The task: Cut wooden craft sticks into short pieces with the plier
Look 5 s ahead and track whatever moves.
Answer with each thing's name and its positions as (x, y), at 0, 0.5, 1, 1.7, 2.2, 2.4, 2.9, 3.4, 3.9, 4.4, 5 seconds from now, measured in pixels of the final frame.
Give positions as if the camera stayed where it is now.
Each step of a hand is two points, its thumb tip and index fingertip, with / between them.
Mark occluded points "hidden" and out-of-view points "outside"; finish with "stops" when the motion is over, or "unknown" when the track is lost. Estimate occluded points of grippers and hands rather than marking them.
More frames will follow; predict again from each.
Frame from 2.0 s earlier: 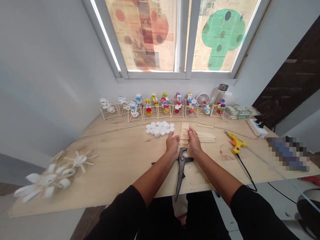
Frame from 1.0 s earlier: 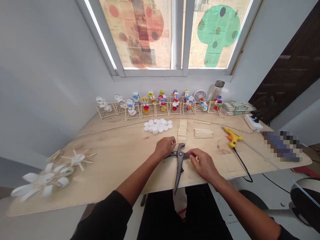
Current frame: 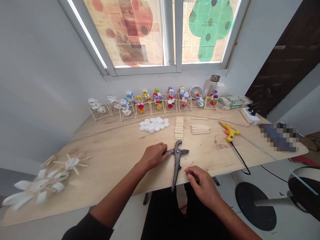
dark metal cutting pliers: (177, 157) (186, 168) (214, 184) (231, 169) (226, 169) (227, 171) (222, 180) (221, 185) (221, 188) (222, 180) (205, 143)
long wooden stick: hidden hidden hidden hidden hidden (203, 133) (193, 153) (192, 154) (194, 157) (187, 162) (188, 171)
left hand: (168, 153)/(166, 154) (173, 169)/(169, 171) (203, 191)/(205, 193) (195, 142)/(196, 142) (197, 134)/(197, 134) (197, 135)/(197, 136) (183, 157)/(190, 152) (184, 157)/(183, 157) (184, 159)/(187, 159) (185, 162)/(185, 162) (188, 180)/(184, 178)
right hand: (189, 175)/(184, 173) (195, 185)/(192, 172) (208, 198)/(198, 184) (227, 180)/(218, 168) (225, 181)/(212, 168) (225, 184)/(213, 170) (218, 196)/(208, 180) (216, 203)/(207, 184) (215, 205)/(207, 185) (216, 195)/(208, 179) (192, 157)/(195, 148)

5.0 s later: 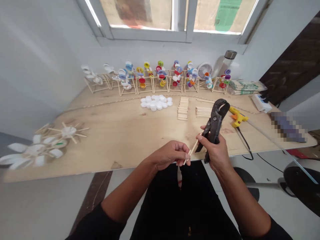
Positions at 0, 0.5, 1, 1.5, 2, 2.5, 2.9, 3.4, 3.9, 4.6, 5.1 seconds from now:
dark metal cutting pliers: (215, 123) (218, 126) (222, 128) (222, 129) (222, 129) (222, 128) (221, 145) (199, 159) (197, 157) (194, 157) (197, 154)
long wooden stick: (193, 149) (193, 150) (194, 150) (194, 149) (195, 148) (195, 145) (183, 141) (192, 142) (195, 143) (196, 144) (198, 142)
short wooden measuring stick: hidden (185, 159) (188, 160) (188, 159) (189, 158) (190, 155) (178, 147) (186, 146) (187, 145) hidden hidden
left hand: (192, 158)/(188, 157) (193, 152)/(191, 155) (197, 154)/(194, 156) (197, 154)/(193, 155) (196, 153)/(194, 153) (197, 152)/(194, 154) (184, 145)/(182, 147) (185, 150)/(186, 154) (184, 147)/(187, 152) (186, 148)/(187, 153) (191, 147)/(189, 152)
right hand: (199, 136)/(203, 128) (199, 137)/(204, 130) (200, 137)/(206, 131) (200, 138)/(207, 131) (200, 137)/(208, 131) (200, 136)/(207, 129) (208, 158)/(206, 148) (195, 175)/(192, 165) (193, 171)/(191, 164) (194, 169)/(194, 163) (195, 167)/(195, 159)

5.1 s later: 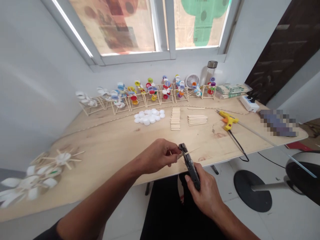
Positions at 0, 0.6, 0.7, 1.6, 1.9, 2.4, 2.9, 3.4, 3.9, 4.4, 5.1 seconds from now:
dark metal cutting pliers: (190, 164) (191, 164) (191, 164) (189, 167) (188, 169) (190, 169) (184, 168) (184, 164) (185, 167) (186, 169) (185, 170)
long wooden stick: (186, 153) (185, 152) (186, 151) (183, 154) (184, 156) (185, 159) (181, 156) (180, 152) (183, 155) (181, 158) (182, 159)
short wooden measuring stick: hidden (179, 155) (179, 154) hidden hidden (159, 156) hidden hidden hidden hidden hidden
left hand: (179, 158)/(179, 164) (177, 157)/(179, 161) (177, 157)/(179, 160) (174, 160)/(178, 161) (177, 163)/(180, 163) (162, 155)/(162, 152) (173, 156)/(172, 157) (171, 159)/(175, 154) (175, 160)/(176, 161) (173, 164)/(175, 168) (176, 163)/(177, 174)
right hand: (189, 177)/(188, 169) (187, 177)/(190, 180) (186, 177)/(189, 182) (183, 180)/(186, 186) (184, 182)/(187, 190) (185, 182)/(188, 188) (182, 181)/(183, 185) (183, 181)/(184, 183) (187, 183)/(187, 181) (187, 187)/(185, 181) (186, 186)/(184, 182)

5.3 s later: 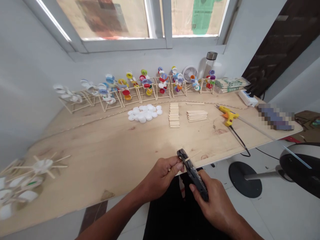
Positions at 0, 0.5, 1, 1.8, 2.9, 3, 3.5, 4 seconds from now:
dark metal cutting pliers: (191, 170) (191, 167) (189, 169) (190, 171) (190, 164) (193, 163) (222, 159) (220, 160)
long wooden stick: (187, 159) (187, 157) (186, 158) (186, 159) (179, 155) (178, 152) hidden hidden
short wooden stick piece: hidden hidden hidden hidden (189, 141) (189, 141) (196, 135) (179, 129)
left hand: (183, 163)/(183, 175) (180, 163)/(181, 167) (181, 164)/(183, 175) (181, 165)/(182, 176) (180, 158)/(182, 161) (176, 157)/(179, 159) (193, 142)/(191, 140) (177, 135)/(174, 135)
right hand: (193, 186)/(192, 186) (193, 183)/(191, 177) (192, 184)/(192, 183) (194, 188)/(192, 183) (191, 179)/(194, 181) (194, 178)/(197, 181) (216, 173)/(215, 176) (215, 174)/(212, 176)

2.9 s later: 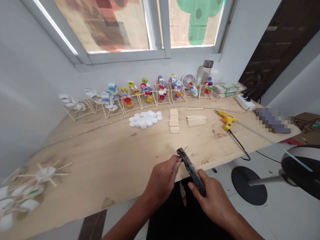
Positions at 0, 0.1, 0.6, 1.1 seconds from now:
dark metal cutting pliers: (190, 169) (193, 167) (221, 163) (219, 164)
short wooden stick piece: (186, 148) (186, 148) (195, 139) (179, 134)
left hand: (179, 163)/(182, 166) (176, 162)/(179, 164) (193, 147)/(191, 144) (177, 140)/(174, 140)
right hand: (191, 184)/(194, 186) (194, 183)/(197, 185) (216, 177)/(215, 180) (215, 179)/(213, 181)

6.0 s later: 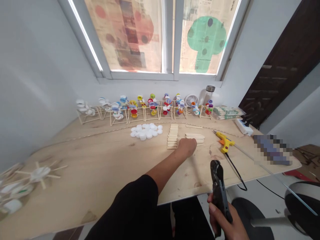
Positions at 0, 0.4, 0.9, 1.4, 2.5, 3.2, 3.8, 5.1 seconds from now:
dark metal cutting pliers: (219, 187) (219, 163) (218, 162) (208, 160) (203, 159) (211, 162) (206, 156) (191, 177)
short wooden measuring stick: hidden (188, 170) (177, 175) (183, 188) (184, 189) (189, 191) hidden hidden
long wooden stick: (198, 145) (203, 169) (201, 181) (192, 181) (189, 178) (194, 182) (189, 171) (185, 161)
left hand: (196, 149)/(194, 145) (197, 174)/(195, 177) (185, 180)/(185, 172) (193, 183)/(192, 192) (193, 183)/(190, 194) (199, 185)/(196, 198) (192, 176)/(189, 188) (181, 169)/(173, 179)
right hand: (212, 200)/(209, 202) (207, 170)/(206, 165) (204, 169)/(205, 170) (196, 169)/(198, 171) (190, 168)/(193, 171) (196, 171)/(199, 171) (191, 164)/(194, 166) (187, 197)/(186, 191)

